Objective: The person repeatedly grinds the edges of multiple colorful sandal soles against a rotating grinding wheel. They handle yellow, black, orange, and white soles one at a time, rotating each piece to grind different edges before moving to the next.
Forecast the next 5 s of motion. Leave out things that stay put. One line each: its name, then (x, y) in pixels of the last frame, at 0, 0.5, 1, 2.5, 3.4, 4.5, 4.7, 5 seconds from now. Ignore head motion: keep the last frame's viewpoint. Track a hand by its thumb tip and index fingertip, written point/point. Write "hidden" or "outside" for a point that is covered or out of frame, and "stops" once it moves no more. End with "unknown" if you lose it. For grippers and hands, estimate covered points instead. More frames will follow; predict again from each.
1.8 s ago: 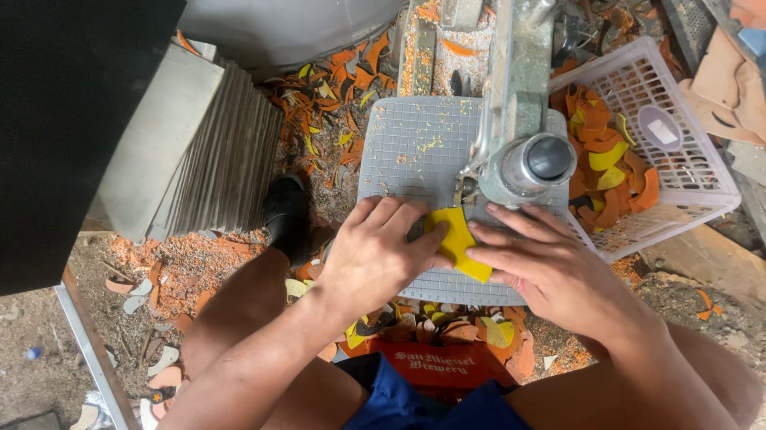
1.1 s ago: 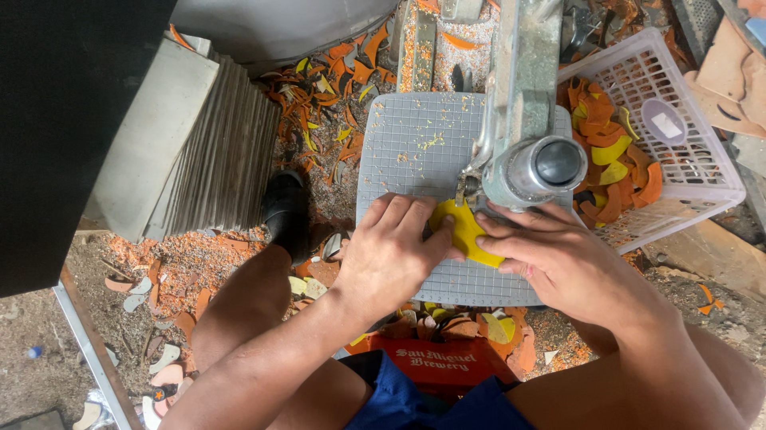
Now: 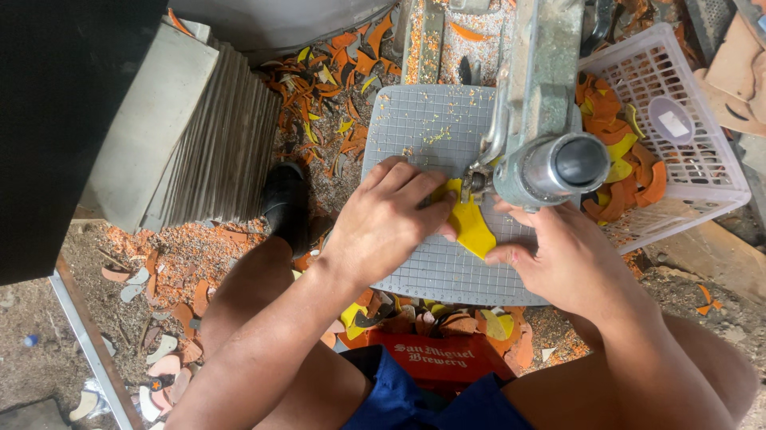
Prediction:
yellow curved sole piece: (469, 221) (465, 214) (461, 204) (456, 177) (463, 164) (472, 126) (473, 123) (469, 115)
left hand: (446, 237)/(444, 206) (438, 225)/(443, 192) (437, 209)/(442, 178) (434, 179)/(436, 143) (456, 218)/(441, 198) (440, 165)/(448, 157) (432, 154)/(450, 148) (420, 152)/(450, 136)
right hand: (504, 251)/(507, 208) (486, 248)/(508, 196) (472, 244)/(499, 197) (507, 208)/(519, 185) (515, 182)/(522, 159) (500, 173)/(527, 123) (511, 171)/(511, 133) (541, 189)/(523, 144)

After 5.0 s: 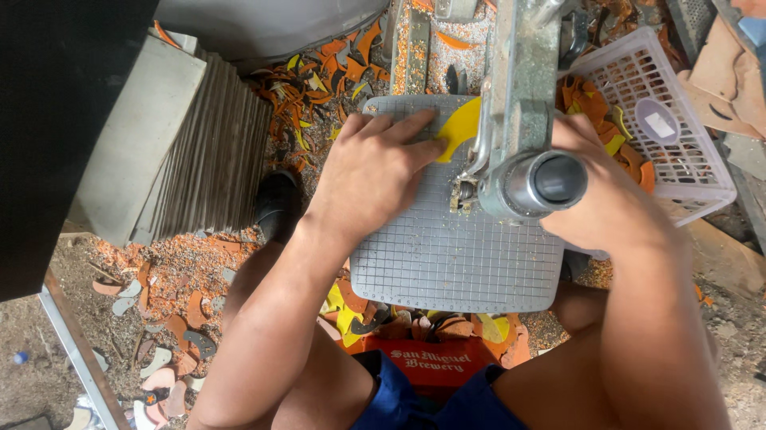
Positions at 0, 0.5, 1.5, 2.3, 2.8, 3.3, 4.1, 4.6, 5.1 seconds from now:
yellow curved sole piece: (461, 125) (425, 252) hidden hidden hidden hidden hidden hidden hidden
black curved sole piece: hidden hidden hidden (451, 320) (512, 292) (499, 252) (466, 239) (455, 236) (460, 235)
left hand: (414, 163)/(443, 146) (375, 288)/(392, 281) (403, 250)/(409, 227) (402, 247)/(411, 219) (401, 250)/(410, 224) (402, 248)/(412, 223) (451, 296)/(443, 246) (432, 290)/(436, 241) (428, 270)/(435, 238)
right hand: (534, 197)/(514, 153) (470, 301)/(466, 270) (456, 317)/(458, 309) (452, 312)/(445, 294) (544, 300)/(533, 254) (554, 284)/(494, 265) (471, 285)/(477, 245) (452, 276)/(471, 238) (452, 276)/(473, 238)

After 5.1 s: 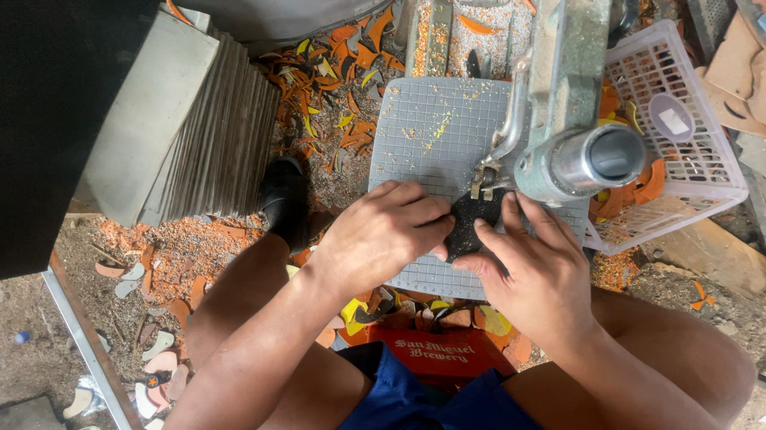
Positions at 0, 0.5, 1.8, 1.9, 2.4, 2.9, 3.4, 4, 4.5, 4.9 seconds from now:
black curved sole piece: (470, 221) (475, 218) (481, 202) (480, 201) (479, 189) (474, 173) (475, 161) (468, 148) (468, 140) (468, 137)
left hand: (436, 255)/(445, 223) (445, 255)/(448, 221) (482, 236)/(461, 205) (460, 247)/(454, 208) (441, 212)/(459, 189) (449, 188)/(459, 150) (450, 180)/(458, 144) (447, 177)/(450, 137) (448, 175)/(449, 133) (444, 176)/(444, 129)
right hand: (460, 263)/(484, 225) (471, 256)/(490, 225) (512, 225)/(501, 197) (503, 250)/(508, 201) (486, 234)/(500, 208) (492, 218)/(504, 194) (504, 207)/(503, 189) (503, 193)/(511, 181) (505, 184)/(517, 163) (507, 181)/(512, 169)

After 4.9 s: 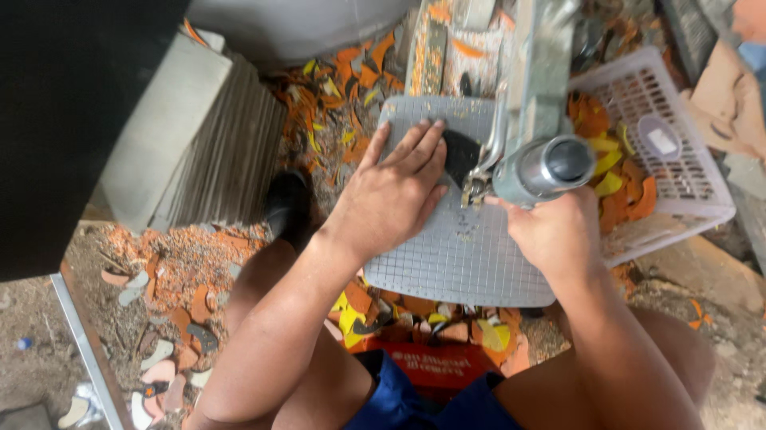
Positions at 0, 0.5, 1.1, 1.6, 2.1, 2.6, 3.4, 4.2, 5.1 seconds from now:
black curved sole piece: (461, 154) (468, 131) hidden hidden hidden hidden hidden hidden hidden
orange curved sole piece: hidden hidden hidden hidden hidden (469, 243) (509, 244) (465, 248) (461, 236)
left hand: (439, 190)/(439, 147) (440, 190)/(464, 161) (346, 141)/(330, 108) (356, 167)/(345, 144) (355, 173)/(347, 147) (409, 231)/(408, 217) (436, 285)/(430, 272) (450, 295)/(442, 255) (448, 280)/(441, 241)
right hand: (498, 195)/(503, 184) (513, 170)/(512, 152) (542, 235)/(558, 229) (408, 306)/(420, 283) (422, 304)/(414, 291) (493, 278)/(475, 255) (515, 285)/(517, 280) (477, 283)/(491, 240) (470, 277)/(475, 239)

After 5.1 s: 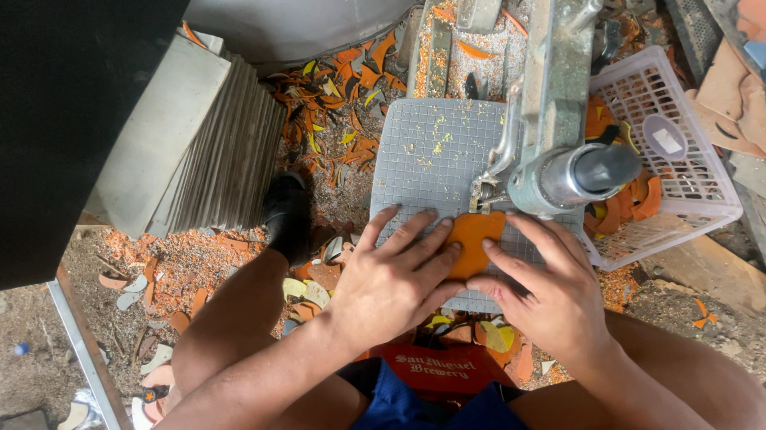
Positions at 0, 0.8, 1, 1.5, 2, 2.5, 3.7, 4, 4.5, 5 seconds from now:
orange curved sole piece: (474, 241) (475, 237) (474, 235) (475, 231) (476, 227) (476, 221) (481, 214) (481, 207) (475, 194) (473, 181)
left hand: (461, 289)/(454, 248) (461, 285)/(450, 242) (461, 281)/(449, 241) (463, 276)/(451, 238) (473, 268)/(456, 231) (485, 262)/(461, 226) (444, 257)/(453, 227) (446, 254)/(454, 223) (454, 252)/(456, 215) (452, 244)/(454, 208)
right hand: (482, 284)/(489, 245) (482, 276)/(493, 239) (478, 274)/(491, 238) (480, 262)/(493, 234) (493, 254)/(497, 235) (499, 245)/(502, 217) (486, 255)/(499, 245) (487, 248)/(499, 237) (509, 231)/(508, 225) (513, 218)/(513, 206)

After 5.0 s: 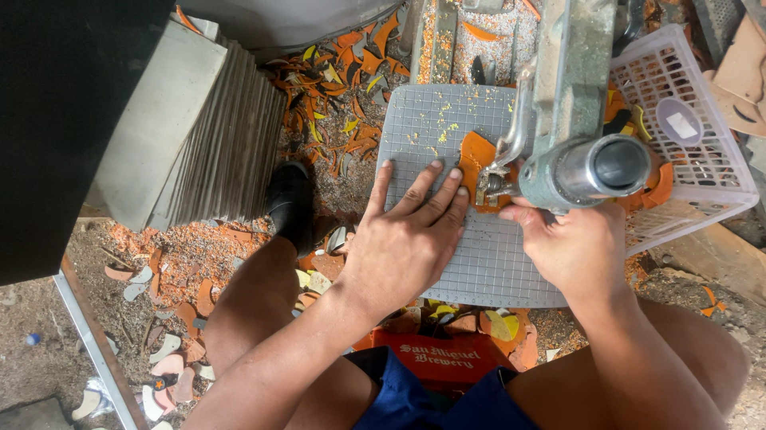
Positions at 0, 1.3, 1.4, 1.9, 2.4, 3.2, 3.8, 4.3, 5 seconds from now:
orange curved sole piece: (478, 167) (487, 102) (493, 107) (669, 119) hidden hidden hidden hidden hidden
small orange offcut: hidden (470, 172) (470, 172) (469, 173) (279, 50) hidden hidden hidden hidden
yellow curved sole piece: hidden hidden hidden hidden hidden hidden hidden (482, 352) (492, 261)
left hand: (456, 233)/(458, 196) (433, 188)/(468, 156) (440, 191)/(479, 160) (463, 190)/(482, 161) (332, 117)/(298, 40) (344, 171)/(329, 138) (349, 184)/(340, 160) (370, 182)/(362, 153) (438, 260)/(438, 241)
right hand: (519, 205)/(519, 193) (520, 146)/(530, 130) (520, 146)/(531, 129) (697, 146)/(741, 146) (497, 233)/(506, 223) (484, 268)/(488, 257) (480, 282)/(479, 270) (531, 365)/(510, 337) (565, 269)/(570, 235)

